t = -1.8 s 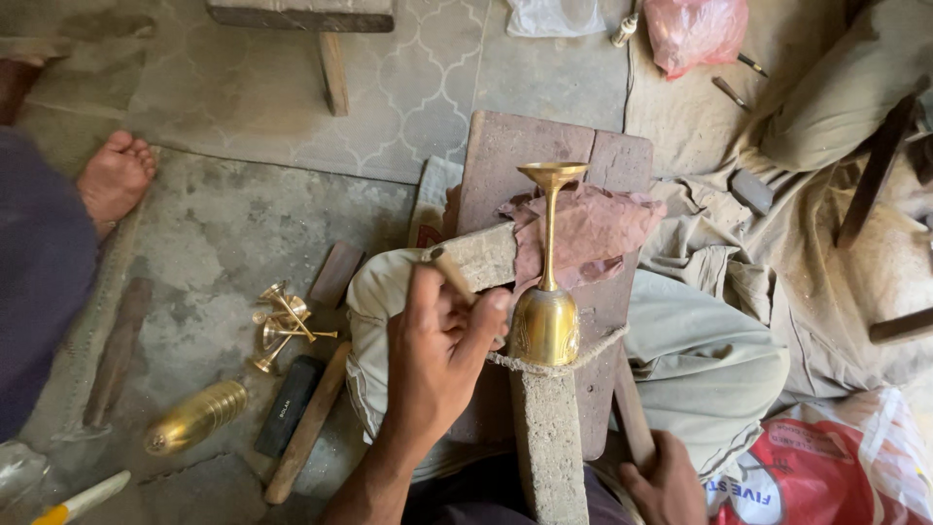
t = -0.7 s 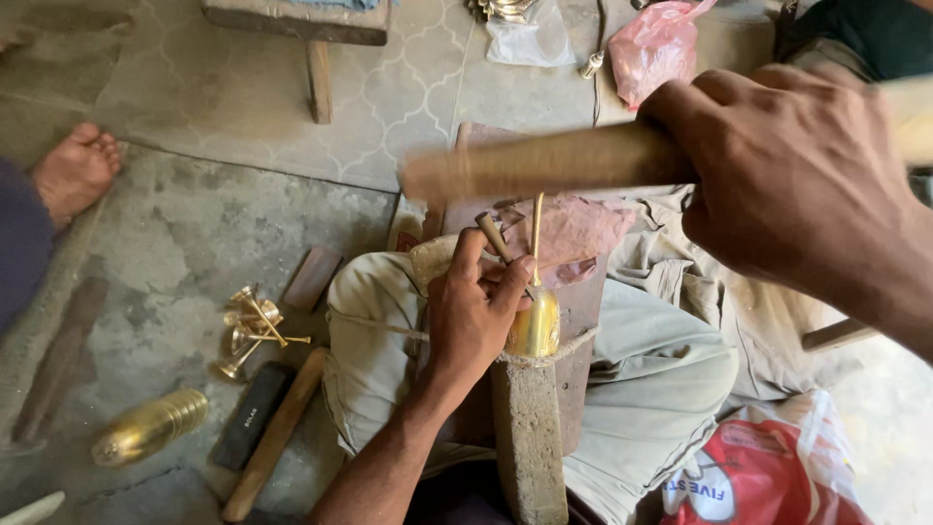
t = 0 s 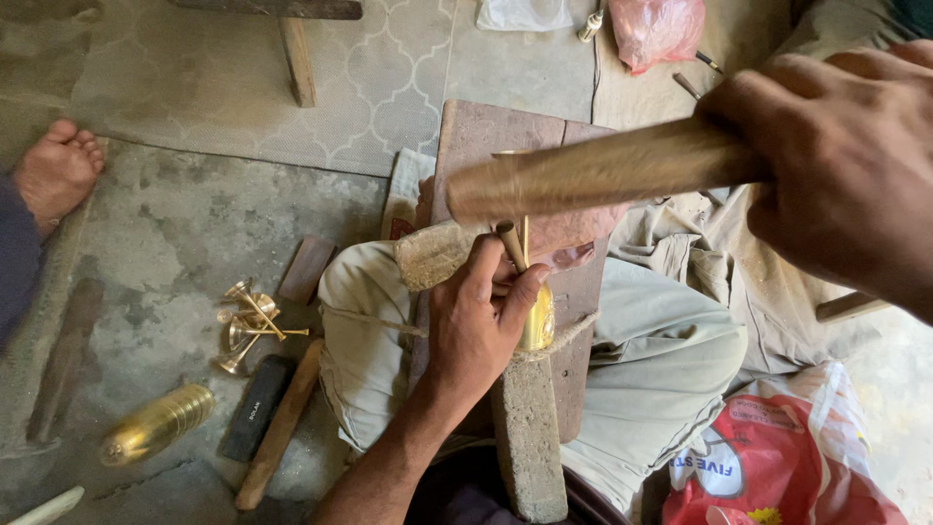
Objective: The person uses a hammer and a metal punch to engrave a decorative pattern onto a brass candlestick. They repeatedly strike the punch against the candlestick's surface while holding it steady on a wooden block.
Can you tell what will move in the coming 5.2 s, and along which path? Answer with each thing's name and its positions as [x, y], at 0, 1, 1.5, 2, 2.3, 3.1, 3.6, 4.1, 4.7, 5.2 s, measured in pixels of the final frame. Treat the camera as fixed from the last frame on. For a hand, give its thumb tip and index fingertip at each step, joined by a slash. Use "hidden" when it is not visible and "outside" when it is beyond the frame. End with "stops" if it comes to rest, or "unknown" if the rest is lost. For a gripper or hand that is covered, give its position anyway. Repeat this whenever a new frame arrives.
wooden mallet stick: [656, 160] [729, 178] [815, 185] [784, 307] [797, 288] [707, 289] [722, 283] [731, 280] [853, 253] [772, 237]
metal engraving punch: [516, 254] [550, 270] [559, 277] [540, 231] [580, 250] [579, 265] [570, 271] [566, 277] [550, 281] [480, 259]
left hand: [544, 268]/[520, 259] [570, 291]/[552, 267] [573, 297]/[559, 274] [553, 257]/[540, 238] [577, 280]/[579, 249] [563, 285]/[576, 257] [550, 278]/[564, 265] [544, 291]/[563, 271] [532, 306]/[557, 265] [514, 270]/[491, 273]
right hand: [758, 162]/[720, 110] [803, 216]/[794, 169] [816, 282]/[803, 230] [771, 402]/[779, 382] [765, 394]/[771, 384] [746, 330]/[768, 290] [766, 319]/[785, 283] [786, 325]/[789, 288] [787, 324]/[792, 281] [778, 314]/[786, 267]

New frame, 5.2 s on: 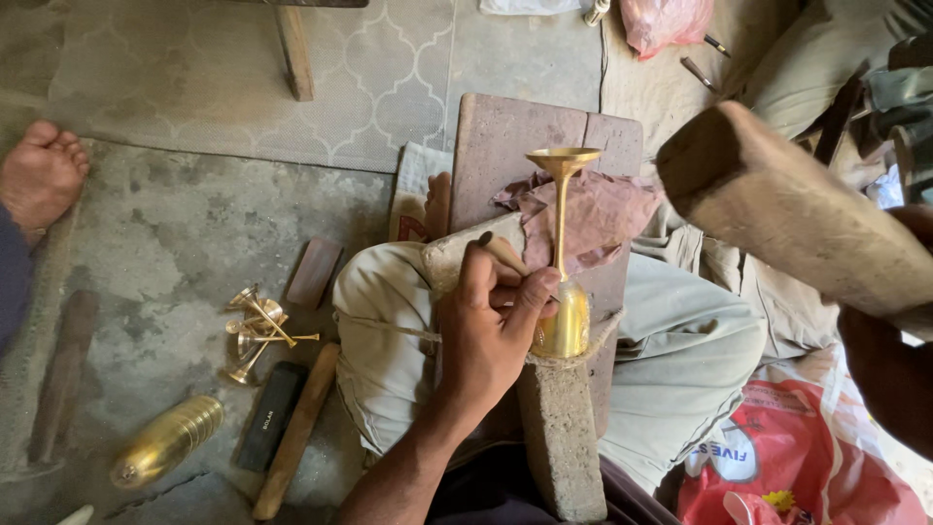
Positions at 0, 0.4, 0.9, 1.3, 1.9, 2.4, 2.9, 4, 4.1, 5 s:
wooden mallet stick: [809, 226] [653, 118] [633, 84] [695, 116] [691, 215] [731, 235] [780, 255] [745, 278] [815, 245] [769, 252]
metal engraving punch: [512, 261] [525, 249] [536, 263] [553, 267] [566, 285] [577, 285] [562, 229] [591, 274] [587, 274] [504, 253]
left hand: [549, 273]/[522, 276] [560, 266]/[530, 271] [572, 279]/[547, 281] [586, 282]/[562, 274] [591, 293]/[568, 273] [600, 298]/[586, 269] [574, 250]/[554, 234] [576, 301]/[607, 246] [576, 301]/[599, 263] [539, 277]/[523, 271]
right hand: [816, 305]/[824, 257] [784, 167]/[776, 89] [769, 129]/[742, 78] [778, 164]/[773, 114] [774, 226]/[790, 162] [779, 247]/[797, 186] [775, 336]/[786, 302] [756, 308]/[770, 288] [760, 310]/[775, 281] [787, 304]/[802, 243]

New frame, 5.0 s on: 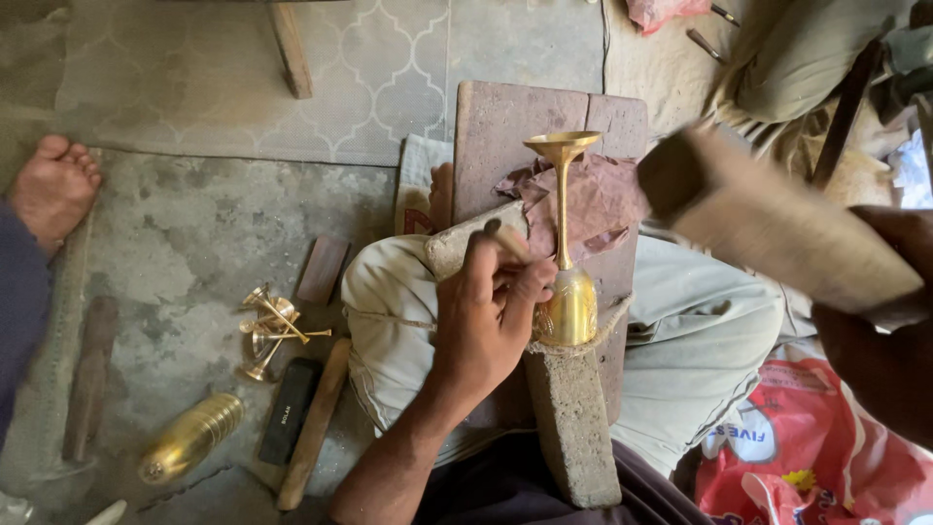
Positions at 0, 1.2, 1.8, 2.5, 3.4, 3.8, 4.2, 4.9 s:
wooden mallet stick: [795, 233] [742, 63] [691, 187] [699, 230] [813, 237] [881, 156] [776, 126] [895, 148]
metal engraving punch: [515, 248] [566, 244] [575, 268] [569, 281] [555, 221] [580, 213] [591, 226] [591, 250]
left hand: [551, 271]/[534, 265] [591, 271]/[559, 253] [603, 284]/[568, 273] [595, 289]/[569, 286] [580, 243]/[550, 227] [599, 248]/[572, 219] [608, 260]/[579, 224] [606, 284]/[587, 248]
right hand: [815, 287]/[830, 222] [782, 180]/[771, 119] [785, 198]/[791, 138] [806, 253]/[812, 196] [773, 310]/[798, 287] [775, 242]/[805, 221] [765, 211]/[795, 153] [786, 237]/[802, 214]

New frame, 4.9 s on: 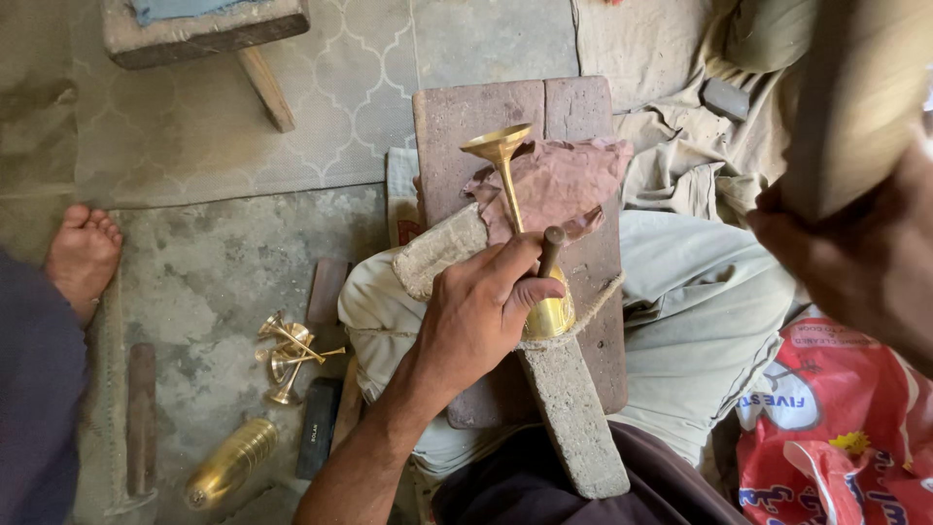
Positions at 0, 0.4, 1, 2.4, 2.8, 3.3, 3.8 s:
wooden mallet stick: [857, 102] [834, 152] [702, 248] [744, 190] [628, 195] [637, 117] [620, 156]
metal engraving punch: [548, 255] [556, 262] [539, 280] [517, 280] [524, 282] [525, 282] [536, 299]
left hand: [566, 288]/[544, 254] [568, 297]/[561, 248] [534, 307]/[552, 264] [551, 291]/[526, 284] [562, 300]/[531, 277] [564, 296]/[532, 285] [571, 302]/[545, 296]
right hand: [756, 213]/[769, 187] [773, 224]/[780, 202] [772, 262]/[775, 223] [784, 236]/[814, 199] [732, 191]/[728, 132] [746, 190]/[751, 132] [743, 202]/[745, 151]

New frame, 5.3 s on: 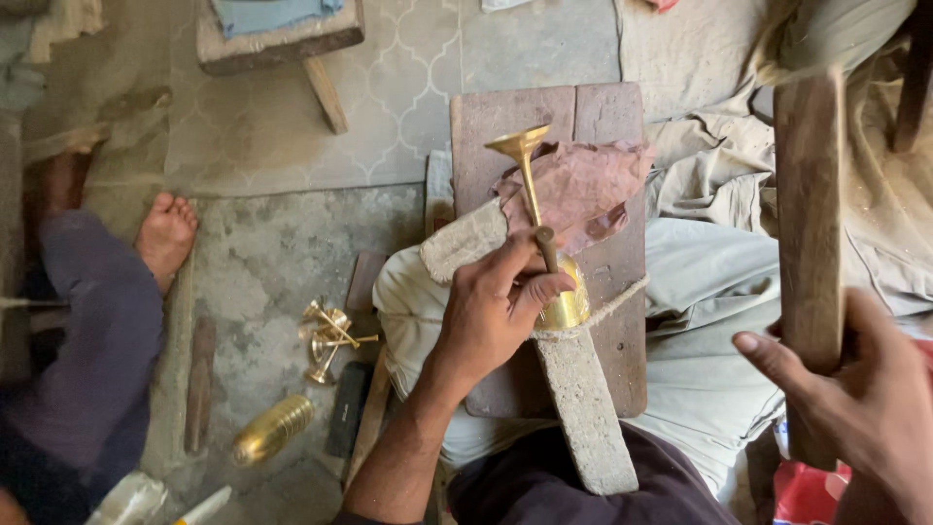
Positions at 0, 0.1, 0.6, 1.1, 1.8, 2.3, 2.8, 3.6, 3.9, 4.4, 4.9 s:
wooden mallet stick: [811, 241] [859, 190] [742, 183] [812, 194] [800, 297] [899, 318] [813, 259] [656, 271] [692, 254] [743, 337] [831, 390]
metal engraving punch: [550, 255] [559, 262] [563, 257] [568, 265] [589, 291] [593, 311] [520, 294] [555, 287] [568, 285] [634, 300] [646, 305]
left hand: [569, 282]/[552, 241] [580, 285]/[563, 243] [581, 286]/[565, 253] [574, 299]/[566, 252] [569, 312]/[592, 273] [552, 310]/[596, 293] [555, 307]/[539, 293] [586, 310]/[564, 296] [595, 311]/[572, 291] [604, 306]/[619, 290] [604, 321]/[641, 291]
right hand: [759, 344]/[802, 329] [777, 323]/[832, 299] [742, 261]/[776, 205] [744, 294]/[767, 266] [749, 339]/[767, 331] [788, 358]/[802, 357] [750, 366]/[808, 359] [768, 285]/[760, 244] [798, 299]/[785, 246] [758, 389]/[780, 363] [770, 390]/[816, 367]

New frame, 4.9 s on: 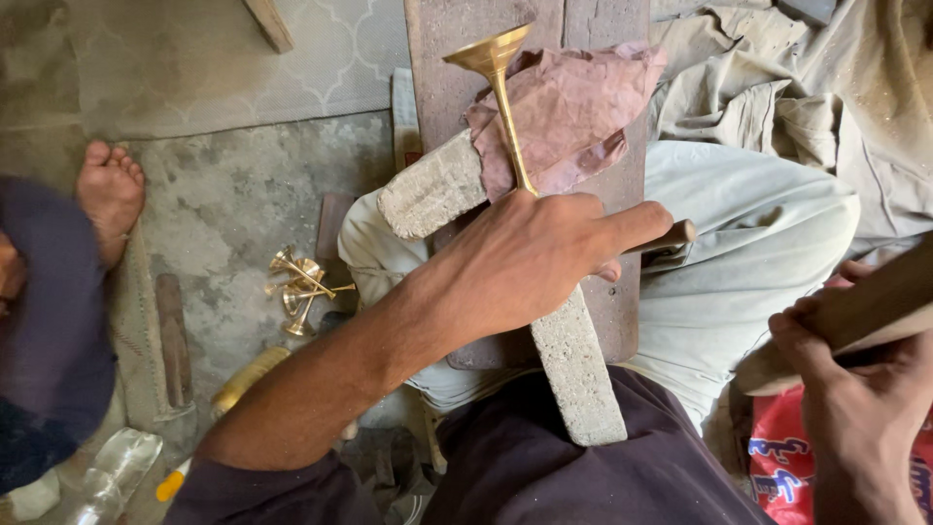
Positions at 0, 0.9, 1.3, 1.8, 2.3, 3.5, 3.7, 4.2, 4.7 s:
wooden mallet stick: [853, 321] [863, 187] [813, 192] [760, 201] outside [543, 208] [583, 184] [719, 181] [799, 188]
metal engraving punch: [659, 238] [600, 245] [595, 239] [591, 245] [597, 245] [490, 267] [499, 262] [529, 265] [562, 242]
left hand: [608, 257]/[654, 220] [593, 265]/[601, 222] [590, 264]/[583, 224] [586, 273]/[596, 226] [575, 263]/[600, 238] [524, 267]/[508, 264] [528, 277]/[517, 265] [554, 272]/[542, 248] [577, 261]/[560, 237]
right hand: [784, 323]/[837, 296] [866, 258]/[897, 197] [875, 264]/[898, 200] [869, 241]/[840, 165] outside [702, 158]/[628, 62] [779, 188]/[677, 103] outside/[865, 96] [921, 210]/[910, 146]

